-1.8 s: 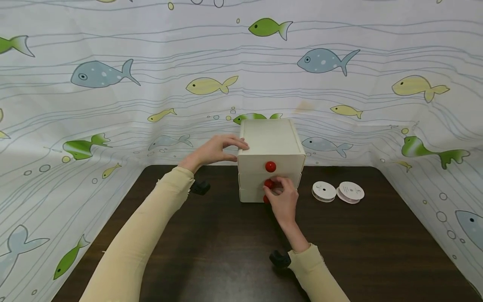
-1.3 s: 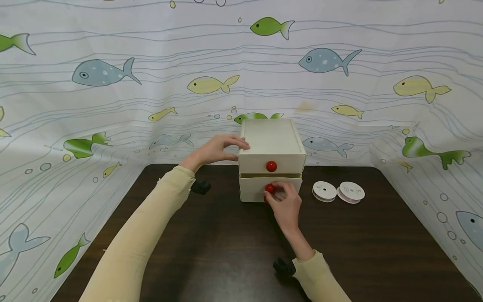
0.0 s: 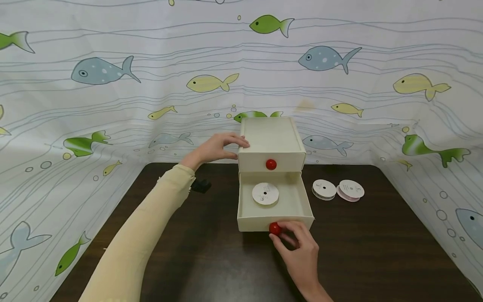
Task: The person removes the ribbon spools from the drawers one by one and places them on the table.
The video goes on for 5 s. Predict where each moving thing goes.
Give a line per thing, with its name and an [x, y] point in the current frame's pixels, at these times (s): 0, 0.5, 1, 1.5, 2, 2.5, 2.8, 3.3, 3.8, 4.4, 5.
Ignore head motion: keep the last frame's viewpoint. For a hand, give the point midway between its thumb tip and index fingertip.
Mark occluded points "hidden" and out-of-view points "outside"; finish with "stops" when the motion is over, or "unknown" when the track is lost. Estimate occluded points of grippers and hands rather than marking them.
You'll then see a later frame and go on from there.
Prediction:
white spool of yellow ribbon: [265, 194] [265, 195] [265, 195] [265, 195] [265, 195] [265, 195] [265, 195] [264, 196] [261, 199] [266, 195] [293, 183]
right hand: [270, 233] [268, 238] [270, 236] [280, 230] [275, 201] [259, 193] [256, 200] [257, 204] [255, 205] [258, 203] [281, 188]

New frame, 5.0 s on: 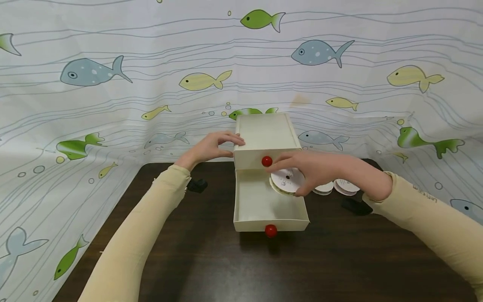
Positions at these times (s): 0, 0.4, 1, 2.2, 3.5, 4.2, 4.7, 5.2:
white spool of yellow ribbon: [288, 180] [314, 160] [326, 160] [328, 199] [327, 207] stops
right hand: [277, 185] [303, 165] [317, 163] [321, 202] [321, 211] [322, 212] [319, 201] [312, 203]

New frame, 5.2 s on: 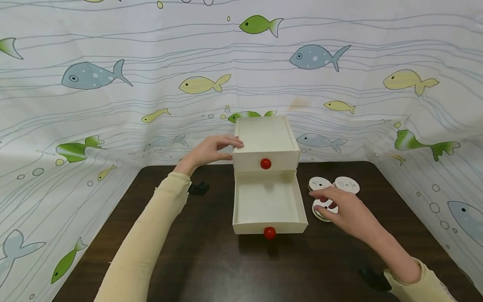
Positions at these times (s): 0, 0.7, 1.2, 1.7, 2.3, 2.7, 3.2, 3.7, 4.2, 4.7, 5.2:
cream middle drawer with red knob: [269, 213] [269, 213] [269, 213] [269, 213] [267, 203] [267, 195] [266, 188] [266, 182] stops
right hand: [311, 205] [279, 239] [268, 240] [268, 239] [266, 224] [266, 211] [265, 199] [264, 189] [263, 184] [264, 185] [262, 196]

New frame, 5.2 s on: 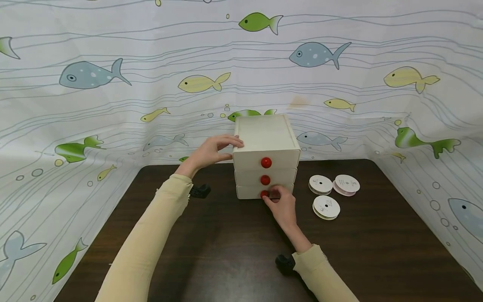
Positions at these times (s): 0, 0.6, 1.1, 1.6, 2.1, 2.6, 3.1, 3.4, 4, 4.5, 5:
cream bottom drawer with red knob: [264, 192] [264, 192] [264, 192] [265, 192] [265, 192] [265, 194] [265, 197] [266, 202] [267, 210] [267, 215] [268, 219]
white spool of pale green ribbon: hidden hidden hidden hidden hidden hidden hidden [250, 190] [251, 198] [251, 204] [251, 208]
white four-holed spool of red ribbon: hidden hidden hidden hidden hidden hidden hidden [278, 193] [279, 205] [281, 212] [281, 216]
right hand: [262, 195] [259, 196] [259, 196] [260, 194] [260, 194] [260, 195] [260, 202] [261, 211] [262, 226] [263, 234] [263, 240]

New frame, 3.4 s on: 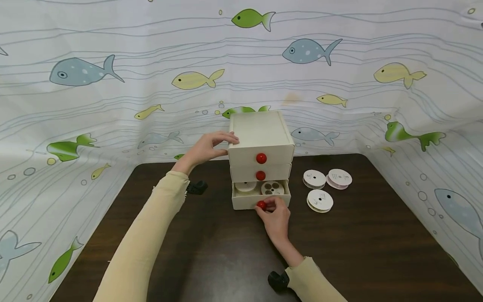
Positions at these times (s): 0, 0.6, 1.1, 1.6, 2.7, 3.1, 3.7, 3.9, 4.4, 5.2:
cream bottom drawer with red knob: [261, 197] [262, 205] [263, 210] [263, 214] stops
white spool of pale green ribbon: [245, 186] [246, 194] [246, 200] stops
white four-holed spool of red ribbon: [272, 189] [274, 200] [275, 207] stops
right hand: [256, 206] [257, 220] [258, 228] [258, 234] [259, 207] [254, 198] [240, 201] [239, 203] stops

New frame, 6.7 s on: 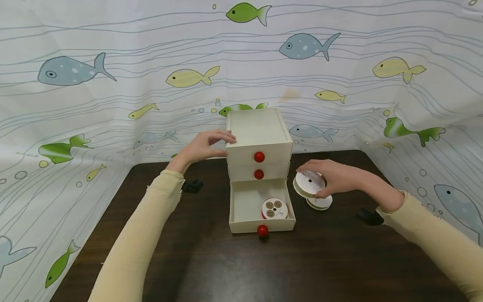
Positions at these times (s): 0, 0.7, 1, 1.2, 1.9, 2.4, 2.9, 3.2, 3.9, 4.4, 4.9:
white spool of pale green ribbon: [309, 183] [342, 182] [347, 186] [348, 190] [346, 197] [346, 197] [346, 197] [346, 197] [346, 197] hidden hidden
right hand: [303, 186] [337, 184] [342, 187] [342, 191] [341, 198] [341, 198] [342, 192] [332, 188] [295, 193] [272, 203] [268, 209]

